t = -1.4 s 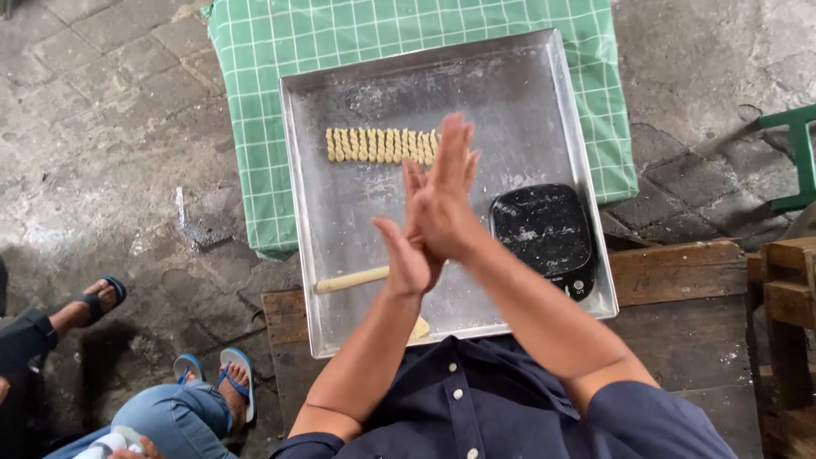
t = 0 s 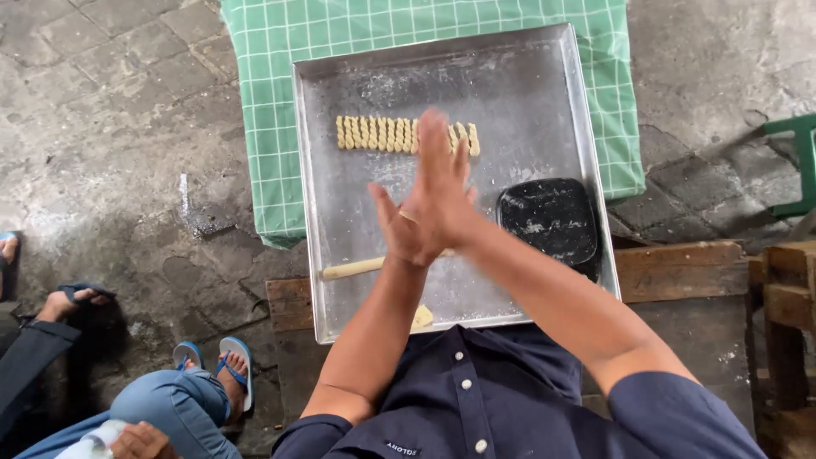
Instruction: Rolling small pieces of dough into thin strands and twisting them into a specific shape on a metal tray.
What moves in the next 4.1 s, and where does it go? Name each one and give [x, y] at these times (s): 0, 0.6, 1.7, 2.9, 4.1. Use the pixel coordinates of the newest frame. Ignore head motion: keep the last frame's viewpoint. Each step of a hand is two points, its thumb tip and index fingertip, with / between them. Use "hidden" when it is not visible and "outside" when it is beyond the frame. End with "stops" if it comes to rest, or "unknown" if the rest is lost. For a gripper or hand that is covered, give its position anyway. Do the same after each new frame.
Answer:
small thin dough strand: [409, 217] hidden [421, 212] [427, 208] [444, 206]
left hand: [367, 186]/[438, 146] [373, 189]/[447, 145] [373, 186]/[444, 152] [368, 187]/[438, 157] [445, 205]/[447, 201]
right hand: [378, 191]/[423, 120] [400, 187]/[429, 108] [422, 226]/[429, 205] [445, 210]/[447, 203] [422, 236]/[448, 202]

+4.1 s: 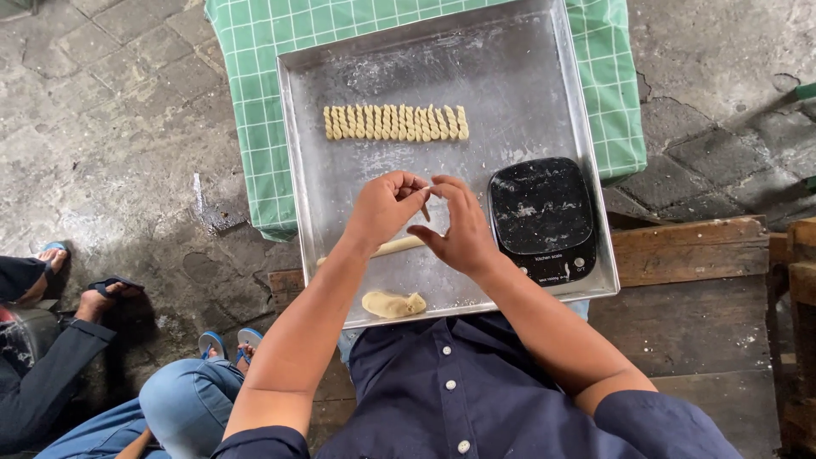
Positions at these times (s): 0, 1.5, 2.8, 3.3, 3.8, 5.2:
small thin dough strand: [427, 195] [429, 199] [425, 212] [431, 210] [433, 212] [468, 122]
left hand: [427, 194]/[430, 189] [416, 196]/[417, 193] [426, 211]/[419, 202] [427, 209]/[419, 201] [431, 207]/[423, 200] [477, 141]/[458, 136]
right hand: [408, 226]/[431, 190] [435, 201]/[440, 191] [431, 219]/[430, 210] [444, 215]/[446, 199] [439, 214]/[437, 210] [471, 109]/[470, 109]

